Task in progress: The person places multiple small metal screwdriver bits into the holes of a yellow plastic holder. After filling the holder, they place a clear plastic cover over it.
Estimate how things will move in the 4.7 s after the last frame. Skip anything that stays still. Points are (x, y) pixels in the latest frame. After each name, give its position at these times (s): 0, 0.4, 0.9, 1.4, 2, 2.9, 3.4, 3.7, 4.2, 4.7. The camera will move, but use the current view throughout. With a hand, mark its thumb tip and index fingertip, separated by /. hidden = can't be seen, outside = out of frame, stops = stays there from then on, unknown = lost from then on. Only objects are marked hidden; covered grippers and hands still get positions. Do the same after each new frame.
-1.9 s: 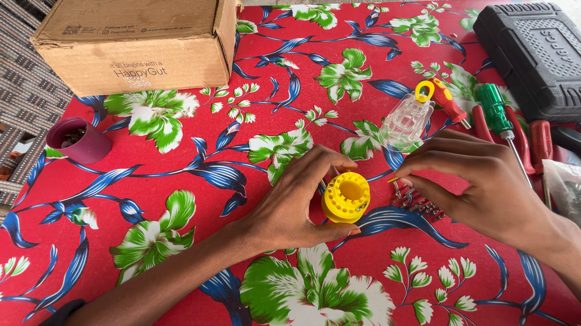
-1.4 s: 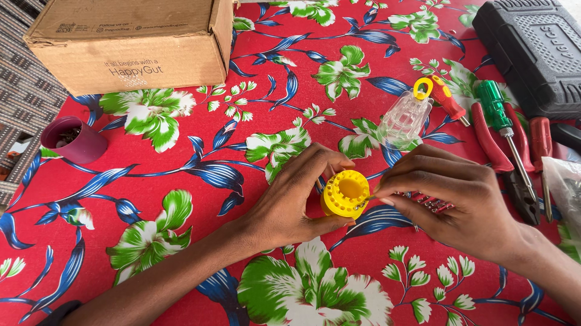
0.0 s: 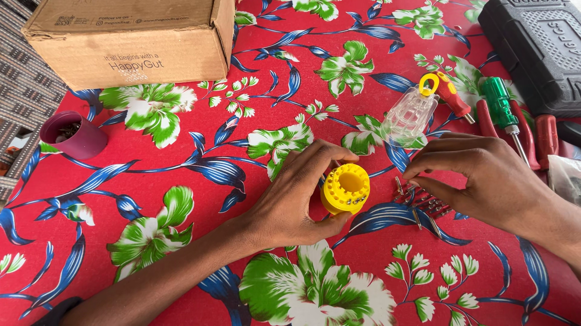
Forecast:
small metal screwdriver bit: hidden (389, 180) (373, 190) (371, 192) (365, 196) hidden hidden hidden hidden hidden
small metal screwdriver bit: hidden hidden hidden hidden hidden hidden (392, 177) (372, 196) (369, 195) hidden
left hand: (344, 219)/(354, 158) (357, 220)/(353, 157) (345, 219)/(360, 197) (349, 214)/(363, 195) (346, 218)/(367, 182) (357, 218)/(354, 156) (356, 216)/(354, 157) (351, 215)/(357, 160) stops
right hand: (412, 189)/(405, 172) (402, 185)/(404, 170) (384, 195)/(388, 181) (379, 199)/(385, 185) (371, 202)/(376, 188) (400, 199)/(395, 183) (406, 181)/(400, 162) (384, 197)/(388, 182) (377, 201)/(385, 183) (406, 195)/(388, 189)

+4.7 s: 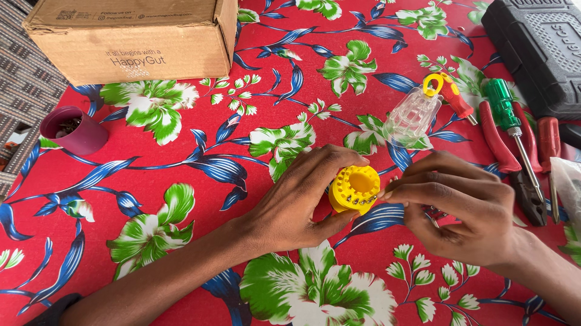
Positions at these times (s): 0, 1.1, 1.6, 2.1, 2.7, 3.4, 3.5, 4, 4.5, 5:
small metal screwdriver bit: hidden hidden (392, 187) (374, 195) hidden hidden hidden hidden hidden hidden
small metal screwdriver bit: hidden hidden hidden hidden hidden hidden hidden (429, 172) (385, 193) (377, 194)
left hand: (354, 215)/(365, 160) (356, 214)/(362, 161) (350, 213)/(363, 158) (346, 212)/(361, 154) (348, 218)/(360, 150) (348, 212)/(355, 144) stops
right hand: (410, 195)/(393, 188) (440, 186)/(429, 173) (416, 191)/(431, 183) (389, 195)/(412, 192) (412, 195)/(426, 205) (449, 190)/(444, 174) (448, 192)/(444, 174) (449, 174)/(449, 156) (407, 202)/(420, 183) (389, 201)/(410, 190)

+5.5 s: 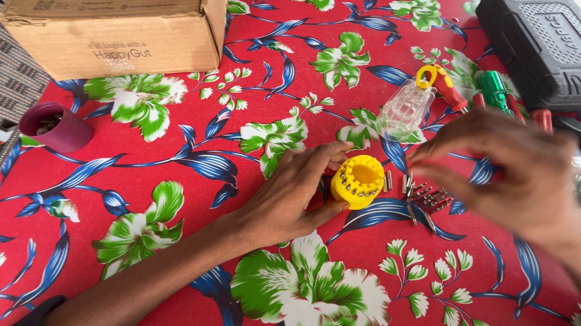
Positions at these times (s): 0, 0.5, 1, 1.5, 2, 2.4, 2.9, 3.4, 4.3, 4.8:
small metal screwdriver bit: hidden hidden (410, 171) (385, 187) hidden hidden hidden hidden hidden hidden
small metal screwdriver bit: hidden hidden hidden hidden hidden hidden hidden (400, 171) (385, 186) hidden
left hand: (345, 208)/(348, 143) (346, 207)/(350, 142) (345, 206)/(348, 143) (340, 205)/(353, 146) (340, 206)/(353, 146) (350, 212)/(362, 141) (356, 217)/(386, 174) (355, 216)/(347, 152) (351, 209)/(351, 156) (351, 210)/(351, 156)
right hand: (416, 175)/(433, 153) (437, 193)/(433, 168) (432, 170)/(441, 153) (402, 197)/(420, 177) (396, 196)/(411, 176) (434, 174)/(434, 158) (440, 199)/(434, 177) (419, 174)/(425, 152) (399, 197)/(407, 172) (396, 196)/(407, 171)

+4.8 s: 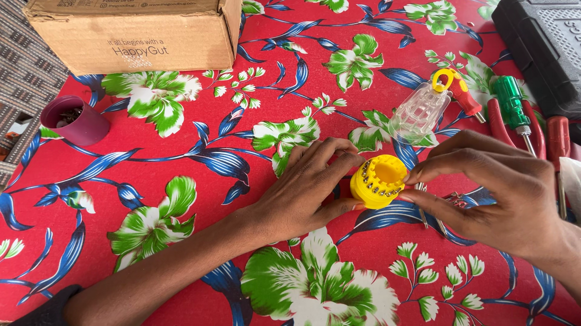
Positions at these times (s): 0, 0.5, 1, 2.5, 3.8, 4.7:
right hand: (408, 198)/(420, 173) (439, 190)/(436, 166) (429, 215)/(425, 195) (436, 166)/(445, 147) (427, 179)/(439, 161) (408, 185)/(422, 161)

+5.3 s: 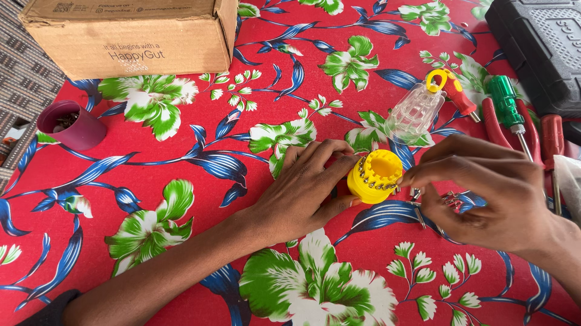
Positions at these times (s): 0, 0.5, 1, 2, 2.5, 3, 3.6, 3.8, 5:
small metal screwdriver bit: hidden hidden hidden (420, 166) (402, 181) (395, 182) hidden hidden hidden
left hand: (357, 204)/(361, 157) (358, 206)/(361, 153) (368, 219)/(407, 181) (365, 210)/(389, 160) (374, 206)/(363, 128) (365, 202)/(364, 132) (365, 204)/(365, 137) (366, 205)/(365, 136) (373, 214)/(368, 150)
right hand: (427, 186)/(414, 174) (438, 179)/(428, 171) (403, 192)/(403, 169) (442, 177)/(433, 161) (418, 189)/(413, 169) (410, 190)/(409, 169) (407, 194)/(407, 169) (407, 192)/(408, 169) (397, 194)/(390, 174)

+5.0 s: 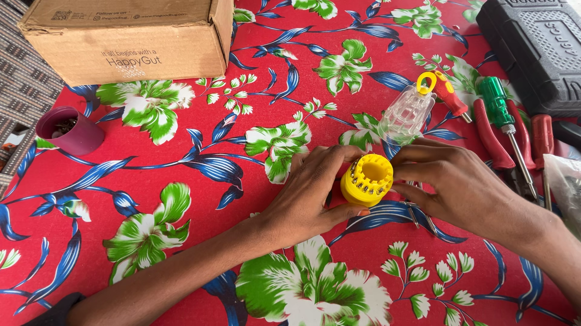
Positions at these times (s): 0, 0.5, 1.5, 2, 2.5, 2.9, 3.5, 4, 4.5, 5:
left hand: (366, 215)/(360, 152) (361, 207)/(361, 155) (362, 207)/(363, 152) (360, 206)/(355, 157) (359, 207)/(357, 160) (359, 207)/(357, 158) (359, 206)/(357, 156) (358, 207)/(358, 157) (359, 206)/(357, 154) (355, 212)/(358, 147)
right hand: (390, 195)/(383, 175) (420, 188)/(410, 173) (409, 190)/(400, 172) (426, 175)/(414, 157) (402, 200)/(404, 175) (402, 199)/(402, 168) (411, 184)/(411, 163) (406, 192)/(401, 174) (435, 171)/(410, 160) (408, 193)/(404, 172)

